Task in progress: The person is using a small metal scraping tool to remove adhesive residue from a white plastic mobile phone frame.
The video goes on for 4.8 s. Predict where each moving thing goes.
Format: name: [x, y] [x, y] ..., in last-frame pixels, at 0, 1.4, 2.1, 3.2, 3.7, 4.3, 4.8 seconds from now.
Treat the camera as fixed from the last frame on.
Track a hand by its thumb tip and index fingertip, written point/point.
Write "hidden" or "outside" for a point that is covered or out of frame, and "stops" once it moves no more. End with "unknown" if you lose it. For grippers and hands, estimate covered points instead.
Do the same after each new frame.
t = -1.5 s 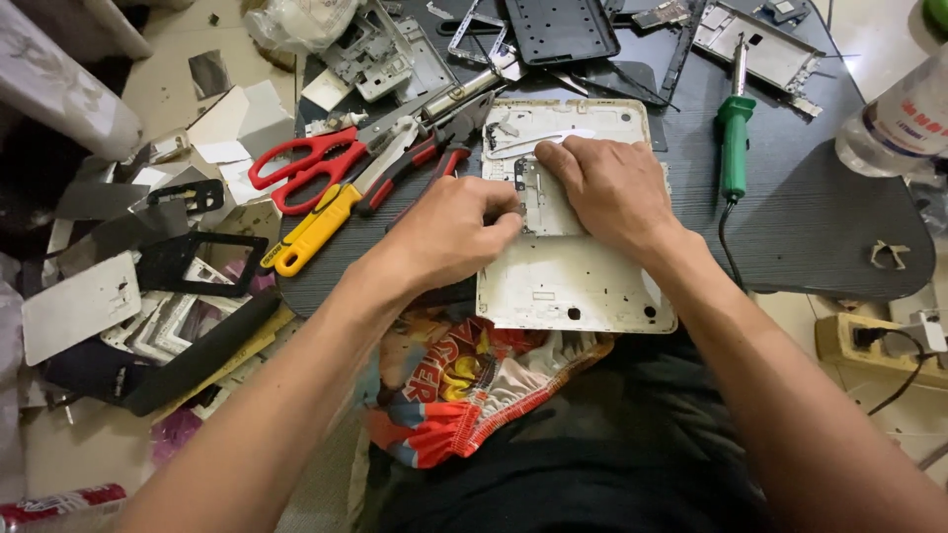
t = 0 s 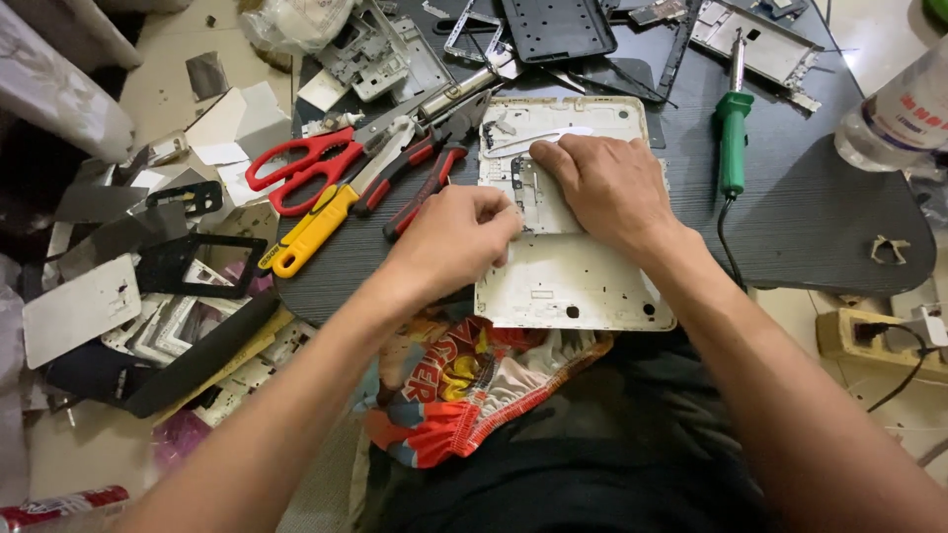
gray phone frame plate: [578, 195] [579, 195] [575, 199] [569, 189] [573, 196] [597, 229] [580, 216]
small metal scraper blade: [520, 212] [525, 233] [513, 215] [503, 168] [508, 165] [510, 166] [503, 171]
left hand: [513, 230]/[516, 247] [521, 251]/[522, 263] [499, 223]/[509, 237] [503, 174]/[514, 180] [501, 165]/[515, 169] [503, 172]/[519, 178] [495, 184]/[501, 179]
right hand: [534, 132]/[562, 184] [533, 137]/[565, 184] [524, 138]/[559, 185] [550, 145]/[601, 161] [555, 232]/[581, 190] [586, 204]/[583, 181] [563, 192]/[557, 179]

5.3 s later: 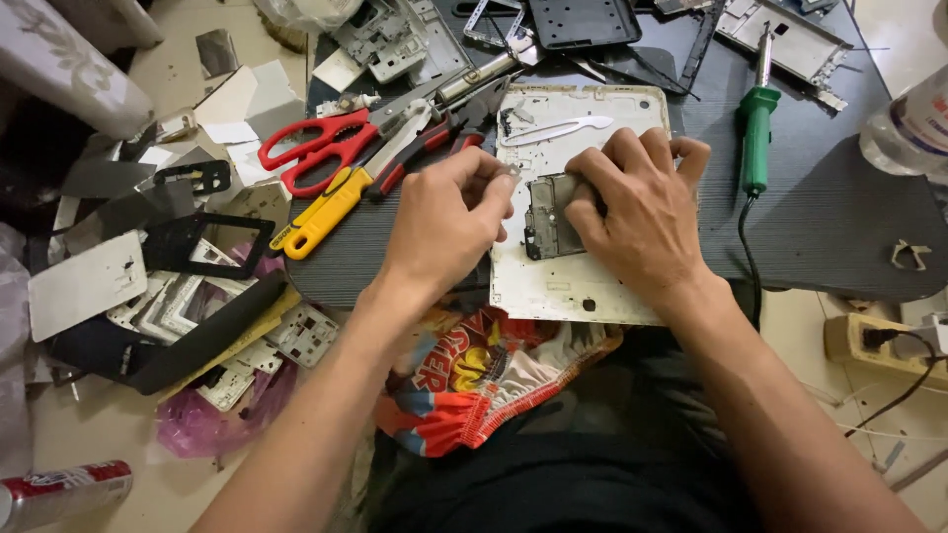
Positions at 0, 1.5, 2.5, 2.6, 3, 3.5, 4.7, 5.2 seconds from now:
small metal scraper blade: [512, 170] [523, 189] [530, 179] [527, 175] [530, 171] stops
curved silver tweezers: hidden hidden [476, 260] [476, 260] [476, 260] hidden [528, 265] [528, 269]
left hand: [506, 183]/[518, 185] [509, 192]/[520, 204] [532, 196]/[523, 190] [532, 192]/[523, 186] [534, 196]/[526, 186] [535, 187]/[530, 185] [537, 190]/[534, 192] [536, 187]/[531, 180]
right hand: [577, 195]/[573, 170] [572, 177]/[545, 186] [572, 173]/[544, 178] [573, 173]/[545, 178] [575, 171]/[545, 175] stops

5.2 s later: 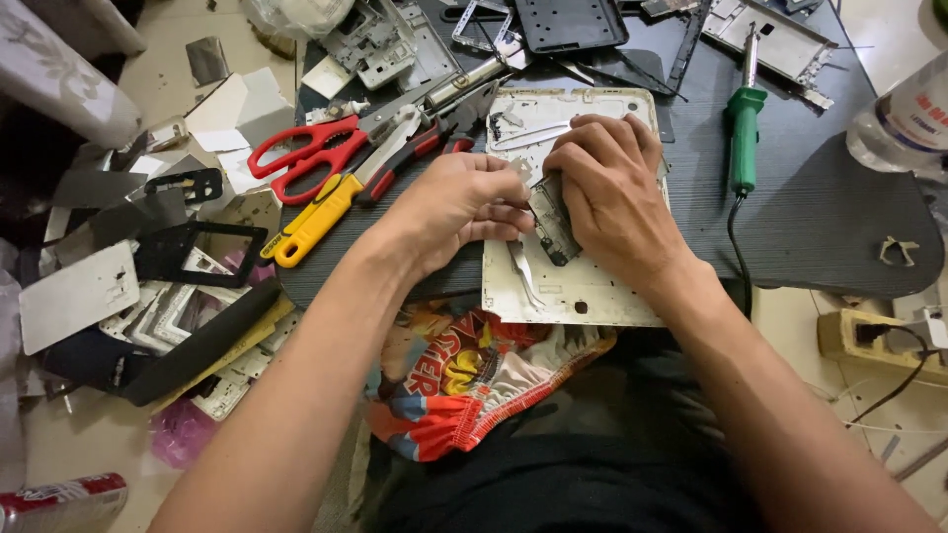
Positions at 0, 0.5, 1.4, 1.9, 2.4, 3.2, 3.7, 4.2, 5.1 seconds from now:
gray phone frame plate: [579, 207] [580, 210] [579, 201] [582, 200] [579, 192] [570, 206] [575, 161] [581, 173] [583, 173]
small metal scraper blade: [520, 169] [518, 170] [518, 169] [524, 187] [520, 181] [506, 197] [514, 173] [505, 187] [490, 202]
left hand: [529, 190]/[524, 183] [519, 198]/[514, 189] [520, 186]/[526, 190] [523, 199]/[520, 169] [521, 196]/[517, 181] [514, 210]/[540, 180] [526, 184]/[524, 210] [489, 195]/[503, 197] [488, 209]/[487, 191]
right hand: [569, 169]/[538, 172] [569, 170]/[537, 173] [572, 161]/[543, 168] [576, 160]/[543, 166] [574, 156]/[548, 167] [567, 179]/[548, 191] [558, 128]/[577, 100] [541, 139]/[556, 141] [544, 134]/[561, 140]

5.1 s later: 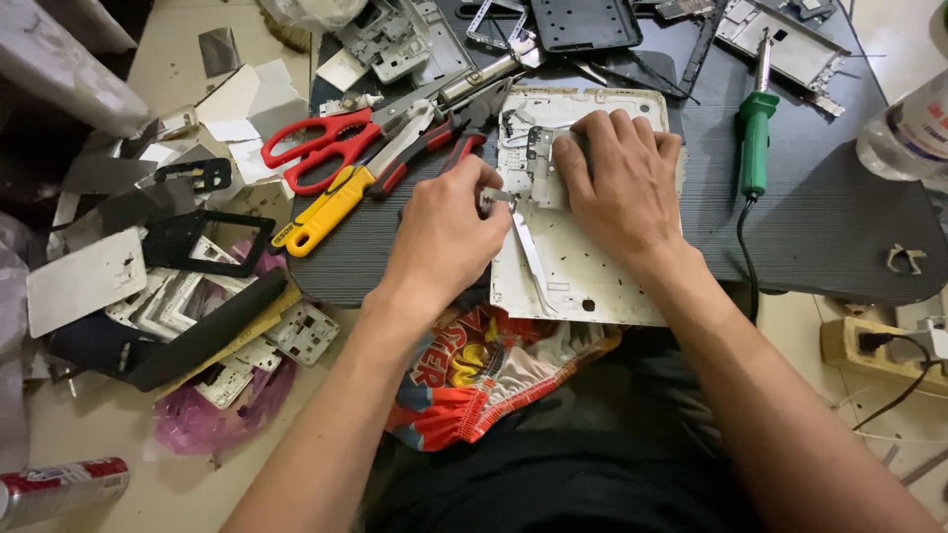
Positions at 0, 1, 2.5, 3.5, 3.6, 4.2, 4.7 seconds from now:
small metal scraper blade: [499, 198] [526, 200] [524, 203] [528, 197] [528, 196] [543, 214] [535, 189]
left hand: [497, 205]/[496, 187] [510, 197]/[528, 190] [515, 212]/[522, 227] [517, 206]/[525, 213] [517, 205]/[525, 212] [540, 225]/[537, 244] [524, 196]/[532, 200]

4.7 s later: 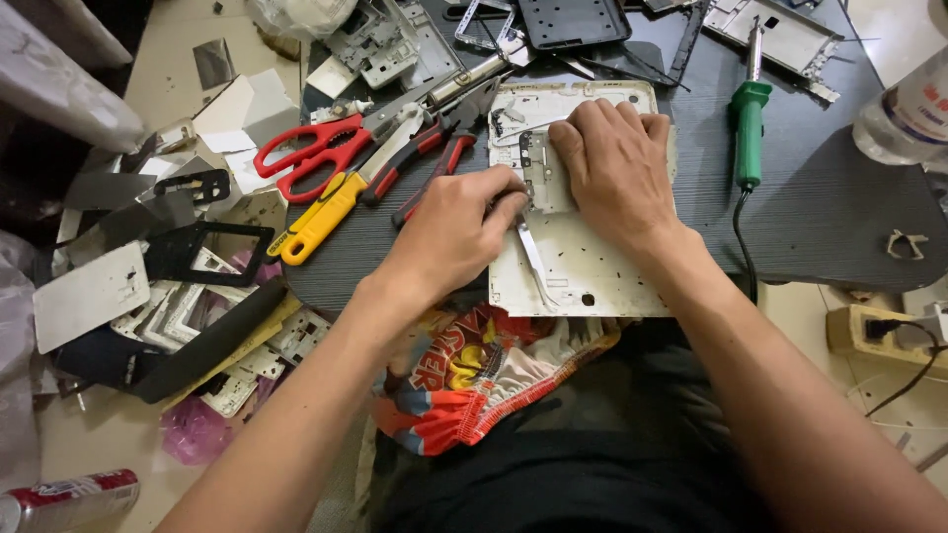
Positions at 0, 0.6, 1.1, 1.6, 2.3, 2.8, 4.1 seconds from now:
gray phone frame plate: [588, 170] [586, 175] [585, 175] [584, 176] [582, 178] [582, 174] [550, 149]
small metal scraper blade: [526, 192] [526, 196] [523, 195] [523, 200] [521, 197] [521, 177] [545, 189]
left hand: [515, 199]/[524, 203] [517, 205]/[514, 208] [512, 204]/[518, 222] [511, 206]/[522, 212] [514, 203]/[515, 225] [517, 190]/[523, 200] [532, 195]/[547, 203]
right hand: [548, 118]/[568, 144] [551, 126]/[571, 146] [538, 122]/[562, 149] [539, 121]/[561, 151] [535, 126]/[560, 157] [543, 128]/[562, 142] [554, 146]/[578, 144]

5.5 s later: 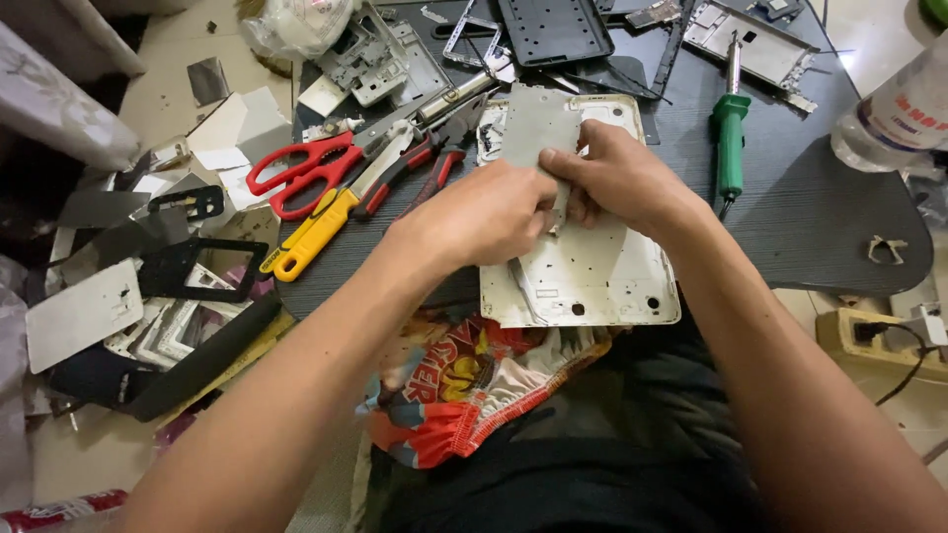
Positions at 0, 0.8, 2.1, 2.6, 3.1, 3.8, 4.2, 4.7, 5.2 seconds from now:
gray phone frame plate: [536, 157] [535, 156] [536, 156] [537, 157] [533, 160] [531, 130] [538, 121] [534, 148] [529, 158]
small metal scraper blade: [554, 212] [554, 214] [556, 217] [546, 213] [539, 214] [509, 171] [521, 172] [516, 181] [545, 206]
left hand: [544, 218]/[544, 229] [541, 224]/[549, 222] [535, 219]/[548, 222] [533, 221]/[534, 228] [531, 224]/[530, 235] [520, 181]/[521, 169] [523, 178]/[520, 176] [519, 184]/[520, 179] [534, 213]/[541, 212]
right hand: [549, 155]/[561, 161] [552, 156]/[562, 159] [548, 149]/[568, 154] [548, 147]/[568, 155] [548, 150]/[565, 156] [547, 132]/[569, 115] [562, 134]/[561, 135] [560, 139]/[574, 104] [551, 158]/[568, 110]

